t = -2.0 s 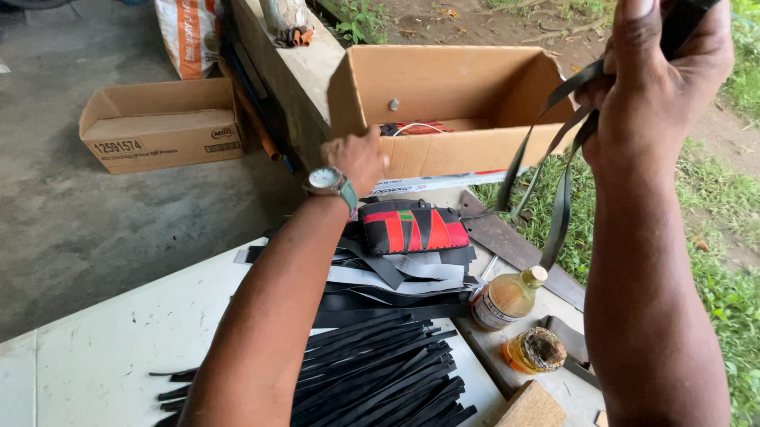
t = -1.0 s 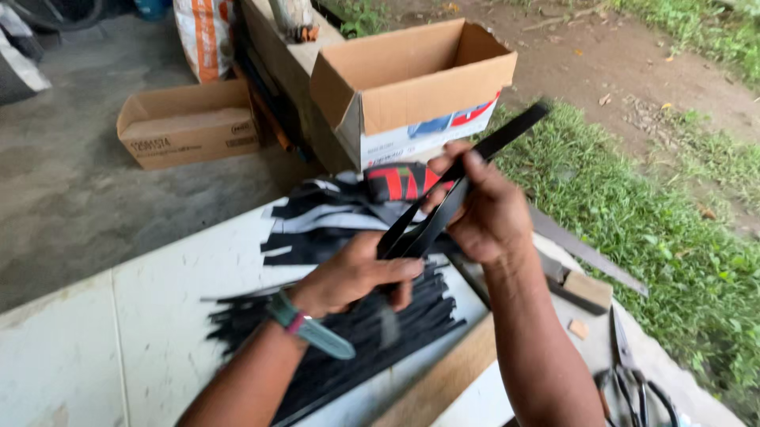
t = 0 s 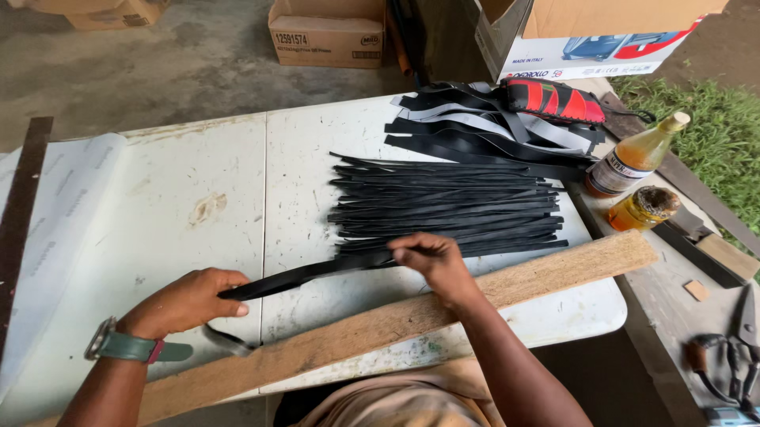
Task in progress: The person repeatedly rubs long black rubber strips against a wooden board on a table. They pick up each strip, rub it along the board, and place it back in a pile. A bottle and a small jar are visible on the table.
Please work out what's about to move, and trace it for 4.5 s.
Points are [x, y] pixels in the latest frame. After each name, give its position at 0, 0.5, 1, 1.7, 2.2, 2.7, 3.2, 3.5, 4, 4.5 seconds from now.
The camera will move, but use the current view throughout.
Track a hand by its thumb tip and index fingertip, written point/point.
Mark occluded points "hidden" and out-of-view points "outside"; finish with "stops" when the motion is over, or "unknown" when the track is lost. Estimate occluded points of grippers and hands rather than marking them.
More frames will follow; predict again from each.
black rubber strip: [327, 268] [364, 277] [437, 270] [461, 284] [445, 285] [453, 299] [463, 301] stops
black rubber strips: [243, 297] [218, 285] [190, 313] stops
narrow black rubber strip: hidden hidden hidden hidden hidden hidden hidden hidden [518, 204] [451, 275]
left hand: [252, 315]/[249, 295] [318, 315]/[316, 312] [291, 285]/[284, 243] [475, 301]/[468, 249] [326, 321]/[363, 292] [350, 342]/[357, 316] [438, 218]/[438, 199] [487, 195]/[489, 175] [471, 212]/[464, 209] [375, 293]/[375, 289]
right hand: [396, 254]/[391, 247] [442, 243]/[440, 239] [516, 248]/[509, 233] [510, 286]/[506, 277] [560, 279]/[554, 271] [580, 273]/[573, 253] [516, 194]/[515, 189] [518, 190]/[515, 189] [550, 196]/[544, 188] [577, 231]/[565, 221]

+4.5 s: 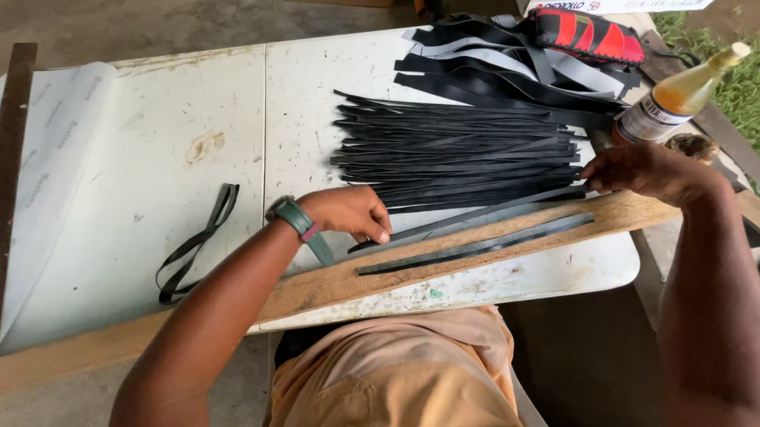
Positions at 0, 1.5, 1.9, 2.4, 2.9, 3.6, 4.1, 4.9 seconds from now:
black rubber strips: [197, 243] [197, 243] [197, 243] [197, 243] [221, 227] [456, 180] stops
narrow black rubber strip: [469, 218] [506, 224] [511, 138] [506, 142] [506, 142] hidden hidden hidden
small glass jar of amber glue: [689, 152] [689, 152] [689, 152] [689, 152] [689, 152] [700, 127] outside [643, 143]
round glue-crusted jar lid: [692, 146] [692, 146] [692, 146] [692, 146] [692, 146] [708, 126] outside [720, 219]
left hand: [385, 239]/[386, 236] [390, 249]/[384, 246] [395, 158]/[400, 156] [197, 179]/[196, 174] [227, 229]/[224, 225] [487, 143]/[486, 129] [712, 194]/[713, 130] [642, 164]/[621, 142]
right hand: [601, 187]/[589, 176] [621, 197]/[630, 173] [629, 155]/[618, 147] [614, 164]/[615, 159] [686, 165]/[688, 155] [667, 152]/[722, 129] [711, 148]/[738, 135] [669, 251]/[709, 208]

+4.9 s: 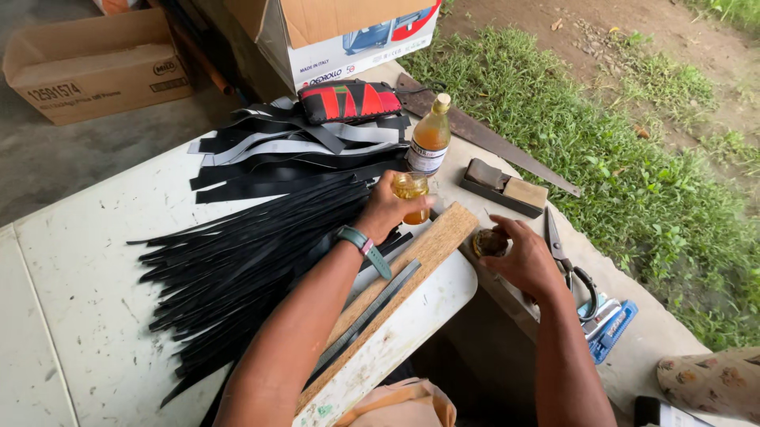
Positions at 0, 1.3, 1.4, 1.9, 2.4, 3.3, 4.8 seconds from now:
black rubber strip: [368, 314] [385, 299] [386, 296] [394, 304] [395, 302] [342, 323] [362, 307]
left hand: [432, 201]/[413, 182] [380, 335]/[358, 326] [374, 331]/[357, 324] [353, 306]/[357, 305] [368, 338]/[394, 324] [288, 374]/[292, 359] [269, 400]/[273, 391]
right hand: [483, 263]/[493, 216] [410, 235]/[408, 201] [408, 238]/[407, 203] [412, 232]/[413, 201] [438, 217]/[426, 192] [443, 260]/[431, 229] [411, 328]/[393, 264]

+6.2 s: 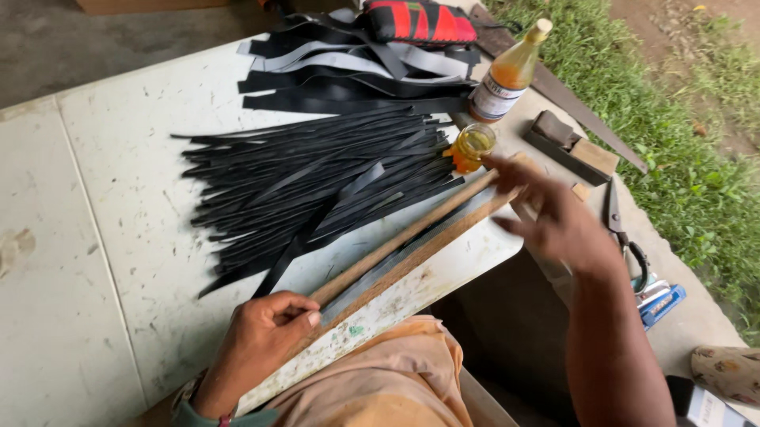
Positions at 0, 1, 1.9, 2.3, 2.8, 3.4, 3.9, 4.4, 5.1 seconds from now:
black rubber strip: [410, 247] [418, 241] [410, 243] [408, 250] [535, 249] [579, 238] stops
black rubber strips: [321, 219] [321, 219] [321, 219] [321, 219] [321, 219] [321, 219] [321, 219] [309, 187] [324, 198]
left hand: [317, 316]/[317, 309] [287, 313]/[286, 306] [317, 322]/[306, 305] [321, 322]/[309, 305] [302, 311]/[293, 291] [301, 306]/[295, 295] [315, 237]/[304, 221] [306, 202]/[303, 202] [319, 242]/[312, 226]
right hand: [485, 221]/[473, 150] [364, 368]/[342, 295] [402, 314]/[380, 273] [510, 191]/[526, 145] [649, 203]/[660, 153] [649, 172]/[650, 146] [604, 151]/[623, 121] [359, 205]/[337, 159] [353, 205]/[321, 167]

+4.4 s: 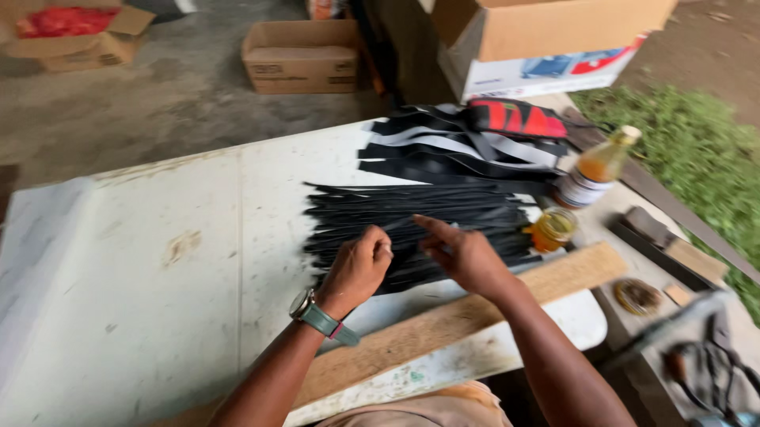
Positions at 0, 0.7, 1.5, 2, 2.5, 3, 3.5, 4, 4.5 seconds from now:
black rubber strips: [392, 235] [403, 247] [389, 196] [382, 258] [414, 288] [401, 294] [387, 308] [391, 302] [401, 296]
left hand: [388, 245]/[386, 245] [393, 284]/[389, 268] [391, 214]/[412, 200] [339, 263]/[347, 251] [391, 314]/[395, 287] [379, 307]/[385, 307] [370, 322]/[372, 307] [364, 317]/[361, 305] [376, 305]/[362, 305]
right hand: [432, 254]/[419, 214] [427, 255]/[405, 219] [399, 240]/[417, 173] [437, 272]/[422, 222] [428, 296]/[401, 247] [426, 289]/[395, 240] [416, 295]/[390, 246] [422, 302]/[395, 253] [429, 297]/[407, 245]

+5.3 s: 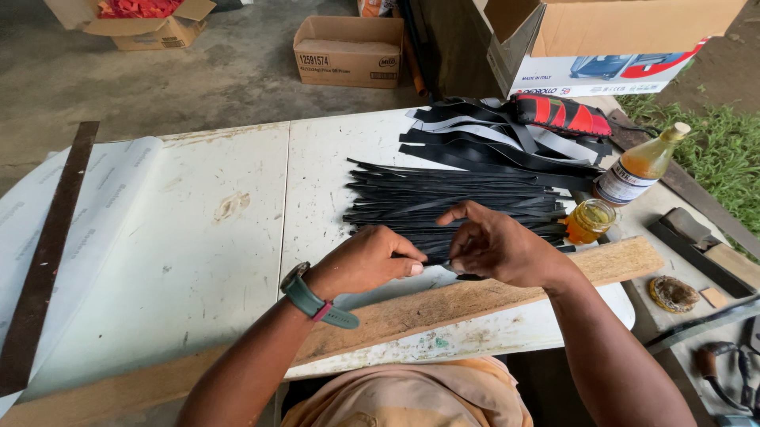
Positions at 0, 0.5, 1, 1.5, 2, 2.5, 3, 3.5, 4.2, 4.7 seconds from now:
black rubber strips: [433, 270] [435, 274] [428, 279] [430, 280] [433, 288] [477, 305] [512, 284] [501, 287] [497, 284] [493, 292]
left hand: [417, 271]/[419, 262] [417, 275]/[418, 267] [413, 278]/[417, 275] [427, 278]/[415, 279] [429, 292]/[424, 288] [424, 315]/[405, 310] [424, 308]/[421, 306] [419, 318]/[418, 312] [406, 323]/[404, 313] [403, 327]/[401, 318]
right hand: [454, 268]/[441, 223] [451, 274]/[436, 212] [444, 281]/[427, 219] [438, 282]/[430, 219] [437, 294]/[420, 236] [586, 283]/[578, 241] [623, 250]/[639, 219] [588, 245]/[598, 212] [611, 238]/[611, 213] [602, 295]/[596, 245]

